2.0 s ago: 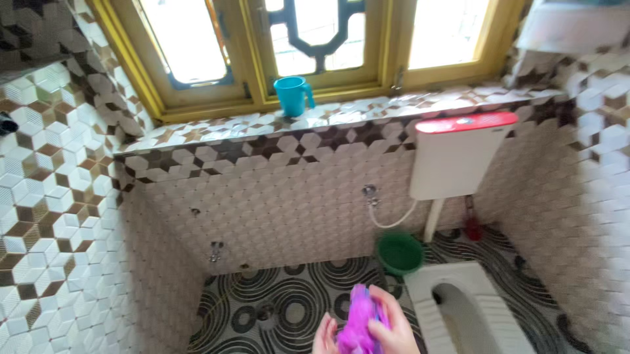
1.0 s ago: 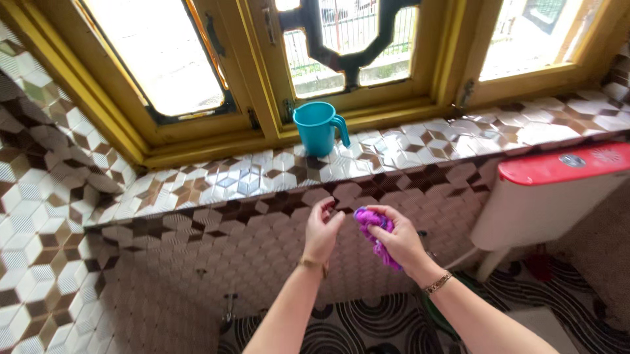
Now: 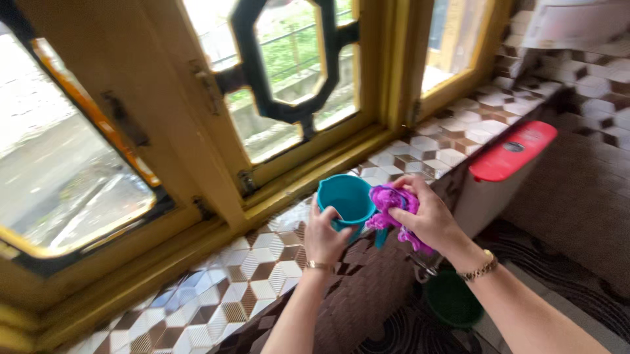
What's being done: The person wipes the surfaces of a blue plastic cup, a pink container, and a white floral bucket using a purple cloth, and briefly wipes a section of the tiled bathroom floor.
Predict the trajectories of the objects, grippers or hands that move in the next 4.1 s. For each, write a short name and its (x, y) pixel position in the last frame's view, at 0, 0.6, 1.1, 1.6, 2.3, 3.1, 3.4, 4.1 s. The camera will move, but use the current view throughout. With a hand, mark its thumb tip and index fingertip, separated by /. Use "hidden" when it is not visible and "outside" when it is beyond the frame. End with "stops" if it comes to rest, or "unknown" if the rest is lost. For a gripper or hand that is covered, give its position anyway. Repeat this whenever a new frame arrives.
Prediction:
purple cloth: (396, 211) hidden hidden hidden outside outside outside outside
teal blue plastic mug: (346, 205) outside outside outside outside outside outside outside
left hand: (355, 224)/(340, 220) outside outside outside outside outside outside outside
right hand: (390, 213)/(391, 191) outside outside outside outside outside outside outside

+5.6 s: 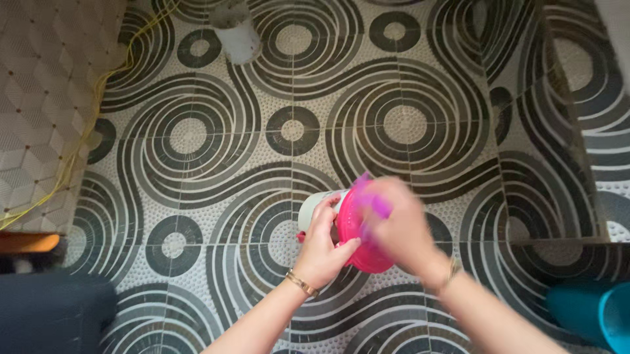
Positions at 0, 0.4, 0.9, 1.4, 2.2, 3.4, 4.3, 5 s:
purple cloth: (370, 205) (355, 220) (390, 203) (354, 217) (378, 211) (371, 225) (388, 224) (371, 229)
white floral bin with pink lid: (346, 224) (354, 226) (357, 228) (363, 215) (352, 223) (358, 235) (355, 245) (350, 247)
left hand: (357, 238)/(344, 215) (355, 243)/(348, 212) (358, 246)/(345, 224) (325, 192)/(336, 191) (343, 209)/(342, 207) (365, 249)/(354, 219) (341, 245)/(316, 212) (358, 249)/(341, 217)
right hand: (364, 205)/(366, 194) (352, 219)/(349, 207) (380, 193)/(377, 183) (350, 224)/(357, 203) (369, 211)/(374, 196) (372, 228)/(366, 210) (381, 220)/(375, 207) (367, 230)/(363, 212)

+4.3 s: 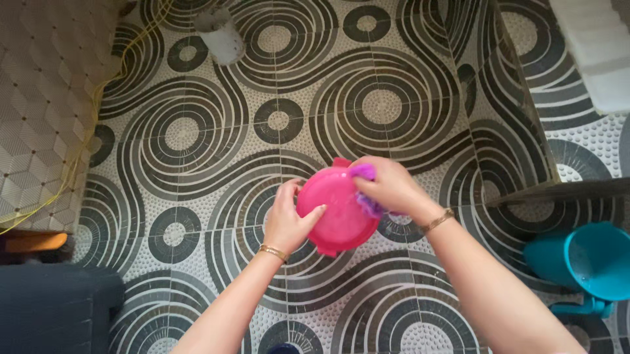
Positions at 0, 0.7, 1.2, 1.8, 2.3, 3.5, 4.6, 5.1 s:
purple cloth: (365, 187) (348, 189) (374, 197) (354, 165) (370, 181) (355, 178) (322, 193) (319, 185)
white floral bin with pink lid: (337, 207) (332, 209) (317, 195) (334, 203) (338, 208) (316, 188) (311, 204) (310, 204)
left hand: (325, 209)/(301, 183) (340, 211)/(323, 184) (305, 193)/(287, 180) (326, 200)/(314, 183) (332, 207)/(320, 191) (325, 209)/(305, 200) (295, 189)/(286, 193) (277, 182)/(287, 190)
right hand: (358, 183)/(353, 173) (345, 190)/(341, 175) (360, 180)/(362, 176) (344, 174)/(343, 155) (360, 177)/(357, 166) (346, 178)/(346, 163) (327, 209)/(318, 184) (325, 202)/(312, 173)

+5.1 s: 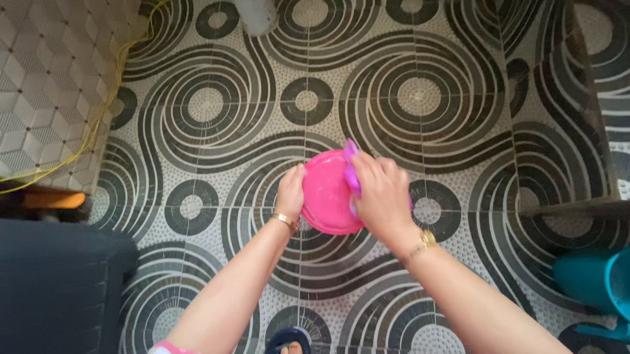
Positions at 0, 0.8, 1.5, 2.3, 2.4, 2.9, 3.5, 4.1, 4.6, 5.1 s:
purple cloth: (351, 175) (429, 222) (347, 230) (369, 190) (385, 208) (356, 212) (322, 199) (319, 208) (324, 202) (316, 227)
white floral bin with pink lid: (333, 193) (326, 218) (322, 215) (343, 227) (343, 228) (311, 228) (312, 222) (305, 216) (304, 220) (307, 230)
left hand: (300, 166)/(310, 175) (341, 173)/(332, 177) (300, 204)/(298, 192) (301, 192)/(311, 191) (315, 200)/(314, 190) (298, 208)/(280, 172) (315, 218)/(297, 179) (296, 198)/(275, 168) (292, 212)/(277, 175) (306, 243)/(288, 190)
right hand: (356, 193)/(346, 161) (415, 212)/(422, 195) (347, 240)/(352, 207) (367, 189)/(363, 179) (372, 187)/(370, 186) (351, 190)/(346, 183) (315, 193)/(305, 179) (318, 201)/(316, 185) (320, 199)/(318, 189) (314, 216)/(305, 196)

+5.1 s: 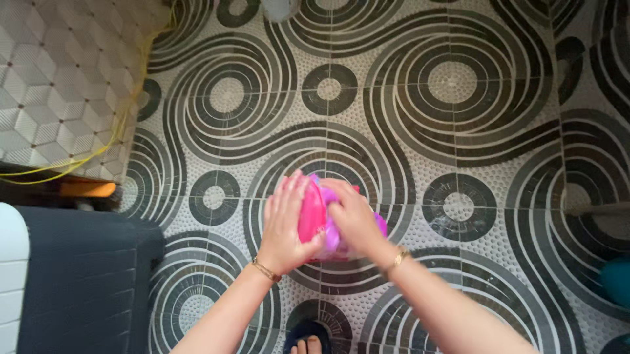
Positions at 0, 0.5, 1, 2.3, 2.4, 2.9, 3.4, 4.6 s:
purple cloth: (335, 218) (332, 254) (358, 213) (362, 223) (364, 215) (347, 215) (332, 219) (499, 201)
white floral bin with pink lid: (326, 221) (318, 258) (310, 217) (324, 238) (324, 238) (327, 251) (328, 248) (333, 245)
left hand: (324, 235)/(305, 180) (299, 204)/(296, 208) (272, 177)/(278, 182) (309, 221)/(306, 220) (313, 222)/(309, 221) (331, 250)/(333, 239) (323, 249)/(322, 233) (323, 241)/(323, 230)
right hand: (333, 207)/(324, 186) (332, 264)/(324, 235) (355, 231)/(351, 208) (370, 235)/(359, 217) (370, 234)/(364, 221) (356, 236)/(345, 217) (349, 246)/(333, 227) (499, 180)/(477, 164)

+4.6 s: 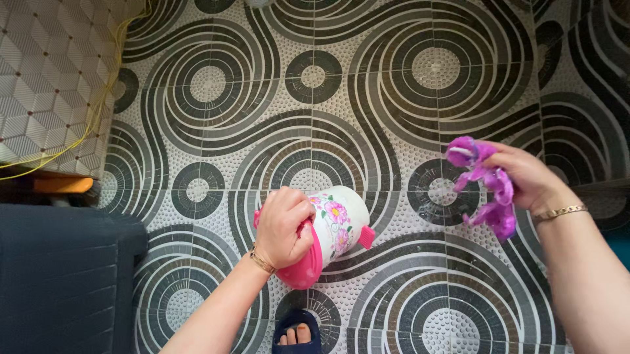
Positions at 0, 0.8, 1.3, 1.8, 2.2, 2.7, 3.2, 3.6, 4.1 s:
purple cloth: (484, 185) (321, 235) (323, 215) (340, 192) (335, 200) (385, 171) (393, 171) (343, 171) (346, 156)
white floral bin with pink lid: (320, 232) (320, 229) (320, 232) (325, 201) (363, 205) (355, 202) (354, 193) (348, 197) (349, 195)
left hand: (310, 228)/(309, 217) (302, 218)/(288, 200) (323, 227)/(296, 172) (314, 174)/(298, 144) (329, 208)/(322, 186) (338, 232)/(306, 195) (315, 204)/(308, 159) (306, 192)/(310, 160) (309, 189)/(312, 158)
right hand: (483, 165)/(463, 150) (333, 264)/(317, 240) (336, 241)/(322, 220) (346, 223)/(337, 195) (330, 227)/(326, 211) (375, 197)/(370, 179) (391, 193)/(383, 175) (348, 196)/(334, 176) (349, 177)/(333, 159)

